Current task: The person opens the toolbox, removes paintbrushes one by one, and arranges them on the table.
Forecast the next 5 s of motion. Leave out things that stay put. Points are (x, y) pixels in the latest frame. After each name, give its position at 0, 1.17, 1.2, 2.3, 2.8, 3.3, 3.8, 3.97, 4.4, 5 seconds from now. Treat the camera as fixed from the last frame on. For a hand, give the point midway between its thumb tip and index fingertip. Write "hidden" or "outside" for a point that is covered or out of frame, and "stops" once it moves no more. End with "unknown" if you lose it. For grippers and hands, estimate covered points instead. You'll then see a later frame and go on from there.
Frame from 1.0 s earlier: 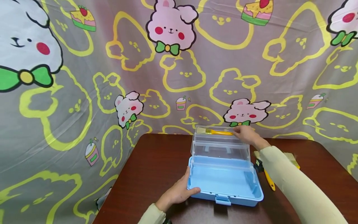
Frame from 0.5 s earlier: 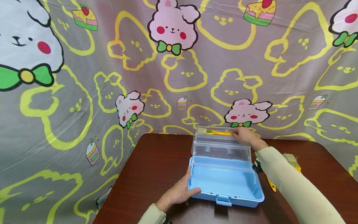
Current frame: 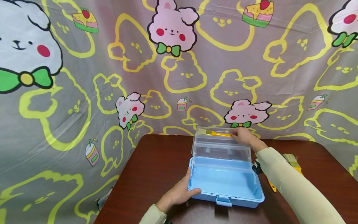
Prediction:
yellow-handled paintbrush: (215, 133) (215, 133) (215, 133) (215, 133) (220, 132) (220, 133) (227, 131) (233, 131) (246, 132) (270, 142)
right hand: (231, 135) (229, 134) (229, 134) (224, 135) (229, 136) (231, 137) (238, 137) (244, 137) (257, 140) (282, 151)

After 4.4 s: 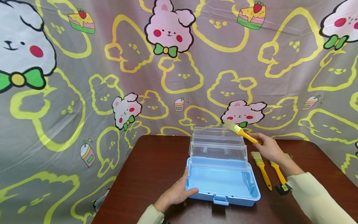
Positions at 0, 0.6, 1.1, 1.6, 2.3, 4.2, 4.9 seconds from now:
yellow-handled paintbrush: (242, 133) (266, 141) (286, 149) (301, 155) (309, 164) (307, 168) (306, 168)
right hand: (253, 140) (277, 151) (298, 160) (315, 167) (325, 178) (318, 184) (315, 185)

